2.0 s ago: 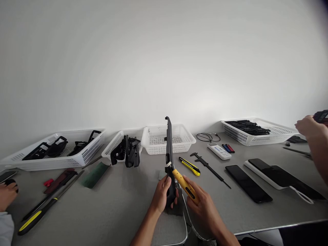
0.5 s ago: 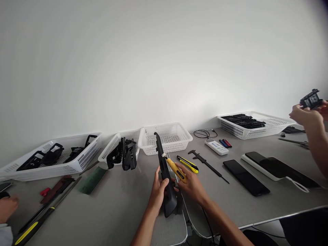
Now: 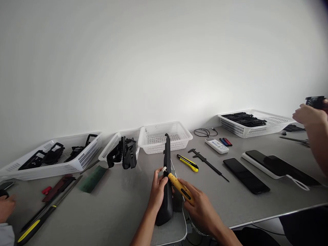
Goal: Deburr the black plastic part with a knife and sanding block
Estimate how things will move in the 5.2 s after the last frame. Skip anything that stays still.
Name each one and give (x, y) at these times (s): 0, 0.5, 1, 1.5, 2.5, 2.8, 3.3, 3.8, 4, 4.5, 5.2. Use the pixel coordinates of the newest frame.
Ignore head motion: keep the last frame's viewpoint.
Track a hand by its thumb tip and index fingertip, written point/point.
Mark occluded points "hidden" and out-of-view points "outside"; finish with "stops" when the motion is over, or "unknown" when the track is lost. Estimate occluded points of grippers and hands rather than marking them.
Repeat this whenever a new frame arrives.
long black plastic part: (168, 179) (167, 180) (168, 192) (168, 195) (171, 195) (172, 191) (173, 189) (167, 187) (165, 186) (168, 193) (171, 192)
yellow rotary tool: (180, 188) (186, 185) (182, 187) (185, 181) (189, 181) (185, 187) (185, 188) (185, 193) (185, 194) (190, 182) (189, 176)
left hand: (169, 175)/(165, 169) (168, 176)/(164, 167) (168, 174)/(168, 172) (174, 181)/(175, 176) (177, 187)/(179, 180) (170, 180)/(174, 176) (170, 176)/(171, 172) unknown
right hand: (189, 203)/(177, 179) (191, 199)/(182, 176) (189, 201)/(179, 178) (188, 195)/(182, 174) (190, 194)/(186, 174) (190, 201)/(182, 181) (191, 205)/(181, 183) (192, 212)/(180, 189) (192, 213)/(179, 191) (190, 197)/(186, 176) (192, 189)/(190, 172)

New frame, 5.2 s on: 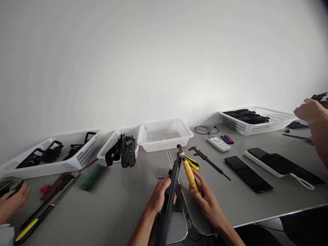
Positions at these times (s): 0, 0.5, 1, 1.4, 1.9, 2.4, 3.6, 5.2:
long black plastic part: (171, 191) (159, 194) (159, 193) (160, 194) (161, 194) (161, 196) (162, 196) (165, 198)
yellow rotary tool: (191, 176) (181, 199) (192, 182) (191, 183) (192, 188) stops
dark grey sanding cloth: (178, 200) (178, 200) (178, 200) (178, 200) (178, 200) (173, 199) (161, 189) (161, 182)
left hand: (171, 177)/(178, 188) (154, 170)/(164, 167) (153, 169)/(161, 166) (154, 170)/(163, 166) (154, 169)/(166, 174) (153, 169)/(166, 172) (150, 170)/(164, 173) (157, 171)/(165, 172)
right hand: (192, 188)/(191, 170) (193, 215)/(179, 193) (191, 191)/(190, 176) (195, 191)/(191, 179) (184, 196)/(177, 188) (178, 191)/(178, 196) (163, 190)/(155, 191) (164, 180)/(157, 178)

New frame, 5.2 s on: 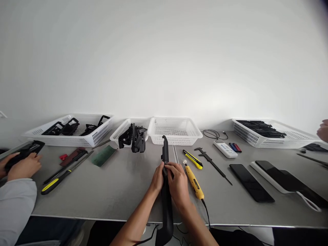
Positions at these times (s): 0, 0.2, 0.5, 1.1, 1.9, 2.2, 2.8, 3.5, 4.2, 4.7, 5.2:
long black plastic part: (166, 186) (167, 184) (169, 184) (171, 184) (171, 183) (171, 183) (167, 182) (167, 185) (165, 186) (163, 183) (168, 175)
dark grey sanding cloth: (166, 169) (165, 158) (168, 146) (169, 156) (170, 147) (170, 157) (170, 181) (172, 234) (176, 235) (172, 187) hidden
left hand: (163, 161)/(169, 164) (165, 162)/(168, 163) (169, 163)/(173, 173) (173, 166)/(174, 172) (172, 165)/(174, 175) (171, 165)/(175, 174) (162, 161)/(171, 171) (163, 162)/(170, 172) (161, 161)/(168, 170) (160, 159)/(165, 167) unknown
right hand: (168, 169)/(162, 166) (169, 157)/(162, 156) (170, 145)/(165, 145) (171, 154)/(165, 154) (174, 145)/(170, 142) (174, 154)/(171, 150) (173, 182)/(167, 176) (182, 239)/(170, 231) (187, 240)/(174, 236) (177, 192)/(169, 185) (170, 194)/(172, 178)

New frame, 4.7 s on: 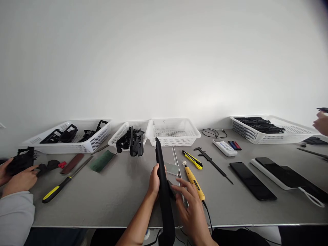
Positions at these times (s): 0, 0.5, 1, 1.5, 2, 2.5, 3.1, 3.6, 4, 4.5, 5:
long black plastic part: (163, 187) (168, 178) (174, 169) (165, 166) (163, 166) (161, 165) (167, 155) (164, 151) (164, 147) (156, 150) (151, 155)
black caliper: (211, 161) (211, 161) (211, 161) (211, 161) (210, 159) (209, 158) (195, 145) (183, 153) (182, 151) (179, 155) (183, 150)
right hand: (177, 195)/(169, 188) (170, 198)/(172, 181) (175, 192)/(175, 177) (171, 199)/(169, 181) (206, 158)/(208, 154) (207, 157)/(208, 157) (193, 147)/(191, 143) (183, 154)/(179, 148) (182, 155)/(179, 147) (181, 158)/(178, 152) (185, 153)/(181, 147)

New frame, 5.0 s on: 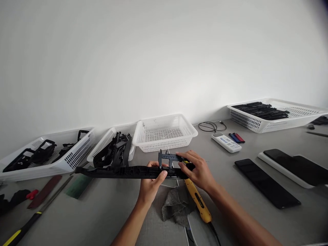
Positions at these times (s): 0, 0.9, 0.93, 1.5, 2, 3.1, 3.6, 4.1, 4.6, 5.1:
long black plastic part: (137, 173) (142, 176) (142, 177) (142, 178) (144, 178) (150, 175) (154, 172) (157, 171) (159, 172) (172, 179)
black caliper: (178, 159) (181, 157) (181, 157) (182, 158) (182, 159) (184, 158) (187, 155) (189, 155) (191, 153) (174, 163)
left hand: (166, 170)/(162, 167) (167, 171)/(165, 169) (167, 171)/(165, 169) (168, 171)/(166, 170) (169, 171)/(167, 170) (166, 172)/(167, 167) (159, 168)/(162, 165) (161, 168)/(159, 167) (165, 169)/(163, 168) (179, 179)/(179, 171)
right hand: (180, 162)/(175, 155) (184, 161)/(179, 153) (184, 161)/(180, 154) (184, 162)/(177, 154) (184, 162)/(180, 152) (185, 160)/(182, 153) (188, 158)/(186, 152) (191, 157)/(188, 152) (191, 157)/(189, 150) (175, 167)/(171, 160)

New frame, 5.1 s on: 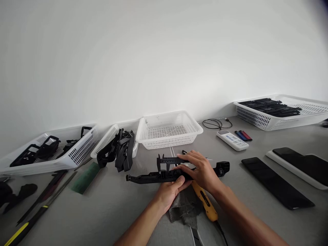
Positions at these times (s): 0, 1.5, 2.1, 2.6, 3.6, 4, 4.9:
long black plastic part: (177, 176) (179, 176) (179, 176) (178, 176) (159, 170) stops
black caliper: (179, 161) (179, 162) (179, 162) (178, 162) (194, 153) (192, 154) (191, 154)
left hand: (184, 177)/(184, 168) (185, 178)/(186, 173) (184, 177)/(185, 171) (184, 177)/(185, 171) (162, 168)/(163, 165) stops
right hand: (179, 164)/(175, 157) (178, 166)/(176, 158) (178, 166)/(176, 158) (178, 166)/(175, 158) (196, 155)/(194, 150) (192, 156)/(189, 149) (192, 157)/(189, 150)

